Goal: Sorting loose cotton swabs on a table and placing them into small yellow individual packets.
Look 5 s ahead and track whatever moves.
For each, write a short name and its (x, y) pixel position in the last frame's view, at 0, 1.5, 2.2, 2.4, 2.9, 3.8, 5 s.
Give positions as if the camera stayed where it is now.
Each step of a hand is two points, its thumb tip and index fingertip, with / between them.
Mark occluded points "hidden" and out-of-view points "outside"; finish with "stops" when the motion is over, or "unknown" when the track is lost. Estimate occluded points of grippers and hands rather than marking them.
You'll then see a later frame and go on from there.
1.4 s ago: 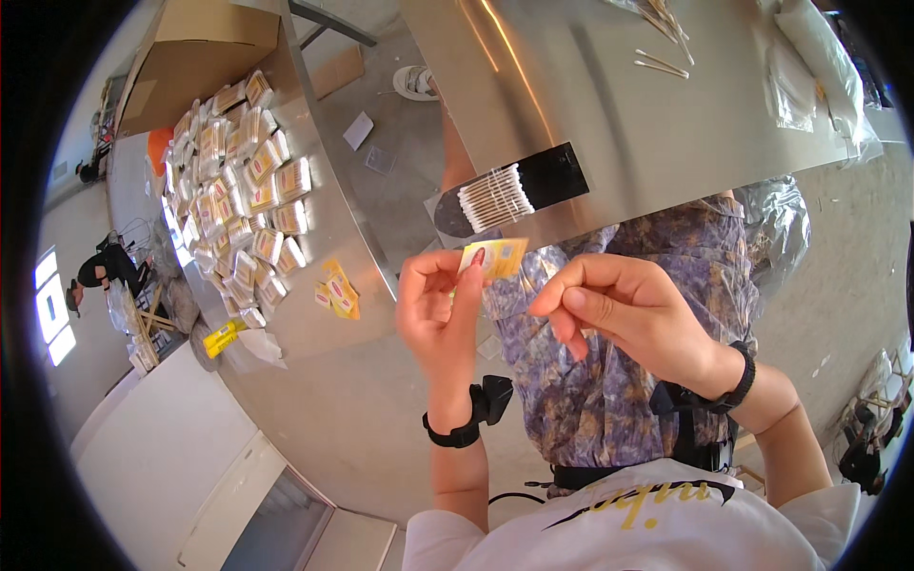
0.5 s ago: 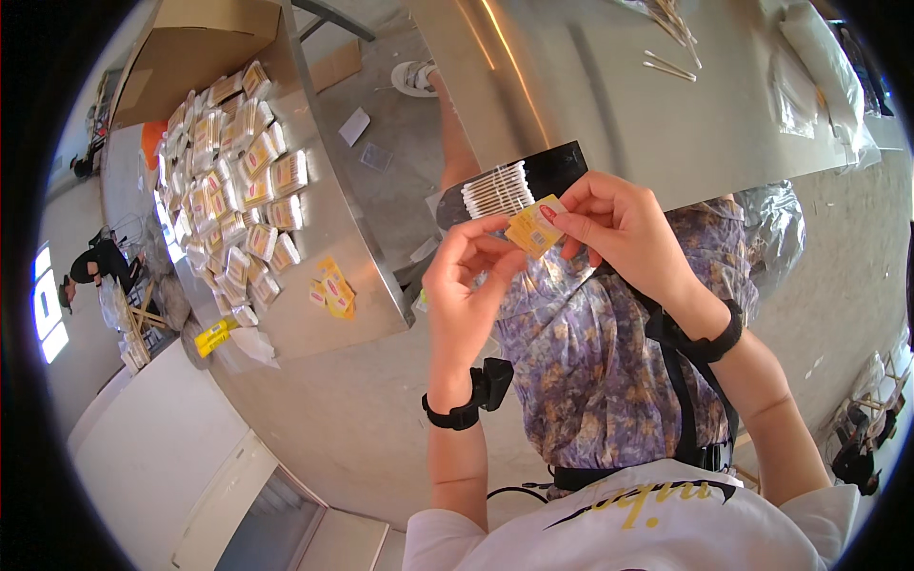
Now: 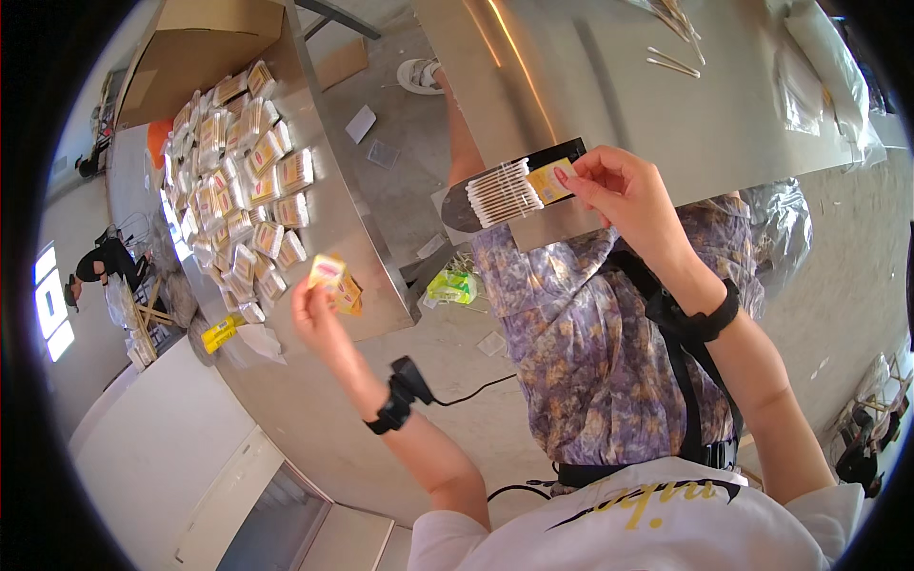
yellow label card: (551, 180) (504, 192) stops
yellow label card: (327, 273) (345, 285) (345, 285) (345, 285) (345, 285) hidden hidden
bunch of wooden cotton swabs: hidden hidden hidden hidden hidden outside (627, 94)
left hand: (324, 284)/(317, 274) (494, 189)/(480, 184) (493, 191)/(477, 186) (490, 193)/(471, 187) (458, 178)/(411, 153) (644, 19)/(629, 0) (604, 99)/(620, 66)
right hand: (559, 180)/(570, 185) (523, 181)/(540, 173) (529, 180)/(539, 171) (545, 152)/(537, 127) (664, 71)/(687, 33) (650, 114)/(646, 86) (648, 125)/(651, 72)

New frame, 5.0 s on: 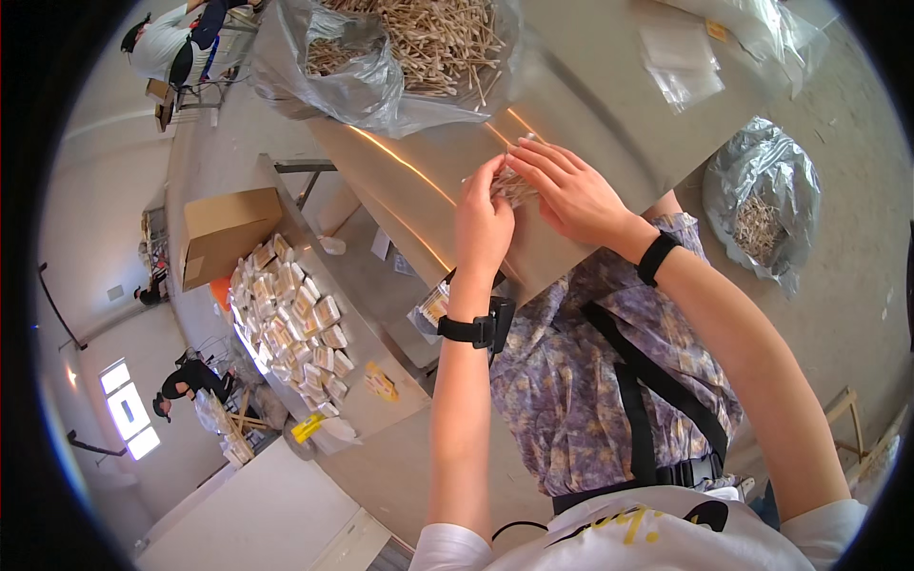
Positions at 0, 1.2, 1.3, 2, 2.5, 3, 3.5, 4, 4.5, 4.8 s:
bunch of wooden cotton swabs: (511, 183) (515, 209) (516, 207) (530, 170) (517, 182) (525, 191) (516, 187) (513, 181) (510, 174) (521, 196)
left hand: (500, 195)/(500, 158) (460, 199)/(456, 191) (484, 190)/(482, 182) (562, 190)/(499, 159) (583, 217)/(517, 180) (542, 210)/(491, 157) (570, 216)/(500, 178) unknown
right hand: (543, 197)/(512, 159) (542, 202)/(529, 194) (540, 206)/(526, 195) (568, 158)/(555, 135) stops

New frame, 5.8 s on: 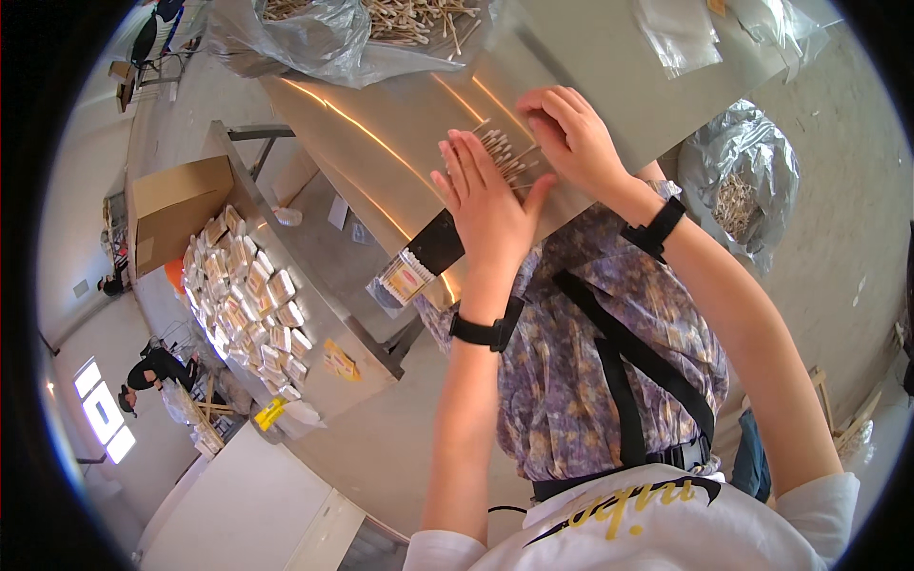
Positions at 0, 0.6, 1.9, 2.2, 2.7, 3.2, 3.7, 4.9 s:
single cotton swab: hidden (536, 150) (512, 168) (551, 183) hidden hidden hidden hidden
left hand: (553, 180)/(464, 135) (550, 224)/(479, 175) (476, 171)/(468, 172) (531, 191)/(501, 165) (574, 201)/(483, 145) (536, 184)/(463, 135) (579, 230)/(521, 173) (414, 183)/(401, 163)
right hand: (539, 119)/(528, 106) (567, 139)/(562, 134) (534, 162)/(522, 146) (584, 169)/(575, 158) (746, 168)/(751, 138) (541, 150)/(527, 119) (548, 164)/(543, 160) (532, 97)/(513, 77)

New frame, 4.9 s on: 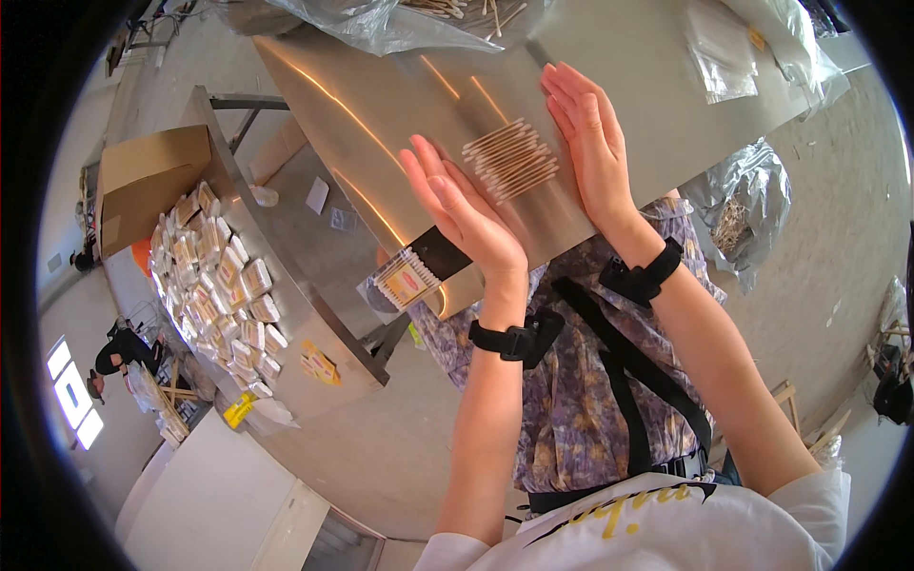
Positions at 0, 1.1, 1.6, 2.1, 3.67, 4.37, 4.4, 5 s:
bunch of wooden cotton swabs: (510, 160) (532, 172) (534, 170) (535, 173) stops
left hand: (430, 177)/(407, 151) (588, 215)/(513, 149) (581, 213)/(510, 149) (581, 208)/(509, 148) (568, 209)/(481, 138) (586, 218)/(502, 156) (586, 218)/(501, 156) (582, 227)/(493, 162)
right hand: (574, 98)/(548, 72) (570, 126)/(568, 95) (554, 166)/(535, 128) (559, 179)/(536, 149) (570, 167)/(567, 156) (562, 170)/(561, 164) (568, 166)/(567, 160) (762, 195)/(764, 177)

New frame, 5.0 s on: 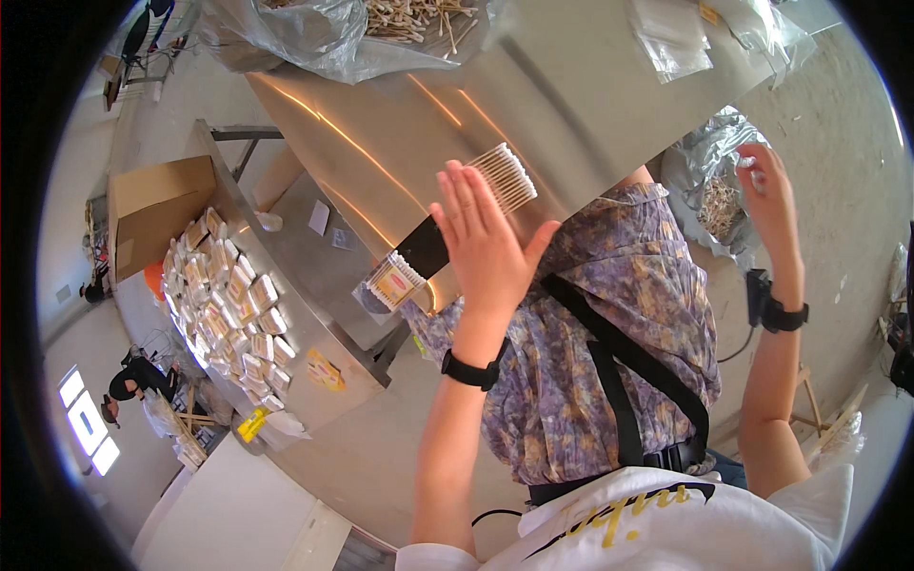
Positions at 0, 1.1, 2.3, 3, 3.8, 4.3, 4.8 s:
bunch of wooden cotton swabs: (503, 178) (490, 154) (490, 155) (491, 155) (491, 155) (491, 156) hidden
left hand: (554, 220)/(462, 168) (546, 177)/(468, 136) stops
right hand: (735, 168)/(736, 149) (529, 145)/(522, 155) (529, 140)/(521, 148) (526, 140)/(518, 146) (523, 138)/(510, 138) unknown

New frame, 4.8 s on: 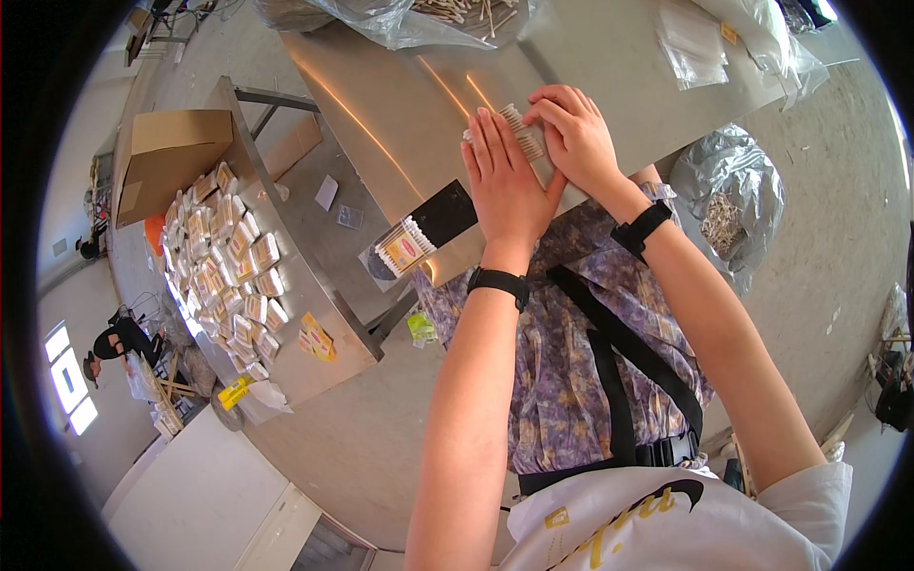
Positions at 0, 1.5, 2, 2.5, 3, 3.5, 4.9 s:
yellow label card: (401, 250) (401, 250) (401, 250) (401, 250) (401, 250) hidden (427, 246)
bunch of wooden cotton swabs: hidden (522, 147) (509, 177) (470, 198) (472, 199) (477, 198) (428, 239)
right hand: (546, 123)/(532, 120) (521, 112)/(519, 109) (510, 126)/(500, 97) (463, 157)/(445, 122) (462, 166)/(443, 131) (464, 163)/(445, 129) (416, 197)/(412, 170)

